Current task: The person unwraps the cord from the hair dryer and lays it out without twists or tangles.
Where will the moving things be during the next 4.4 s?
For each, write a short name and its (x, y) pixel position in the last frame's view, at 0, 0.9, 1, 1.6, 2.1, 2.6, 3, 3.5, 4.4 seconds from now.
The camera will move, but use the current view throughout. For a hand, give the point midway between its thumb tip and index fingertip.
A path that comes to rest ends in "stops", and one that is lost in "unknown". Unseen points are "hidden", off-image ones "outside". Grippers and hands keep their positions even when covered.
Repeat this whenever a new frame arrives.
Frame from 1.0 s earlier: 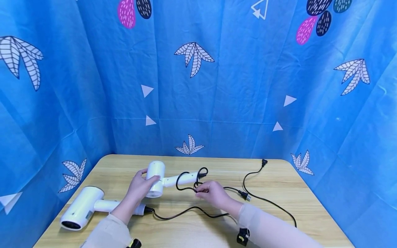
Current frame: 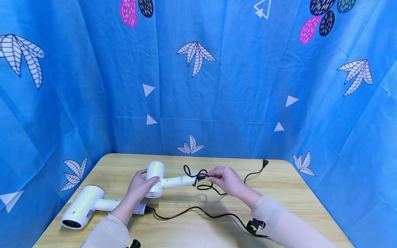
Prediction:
white hair dryer: (160, 181) (160, 182) (160, 182) (159, 180) (157, 179) (155, 178) (154, 179) (154, 180) (152, 184)
black power cord: (205, 176) (213, 164) (213, 164) (214, 171) (217, 174) (221, 173) (228, 170) (233, 165) (240, 153)
left hand: (150, 174) (150, 174) (150, 174) (148, 172) (146, 172) (143, 172) (142, 172) (142, 174) (141, 176)
right hand: (205, 179) (211, 167) (211, 167) (212, 175) (214, 177) (219, 176) (226, 172) (230, 167) (238, 155)

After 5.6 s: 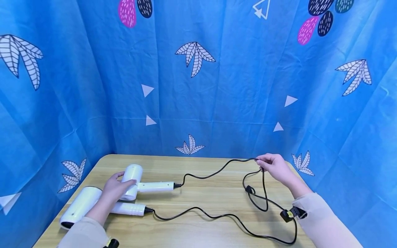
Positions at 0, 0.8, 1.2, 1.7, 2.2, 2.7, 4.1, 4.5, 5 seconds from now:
black power cord: (251, 159) (252, 168) (251, 171) (251, 174) (250, 178) (250, 179) (247, 189) stops
right hand: (255, 162) (256, 170) (256, 172) (257, 174) (255, 178) (254, 179) (252, 192) (256, 196) (257, 198)

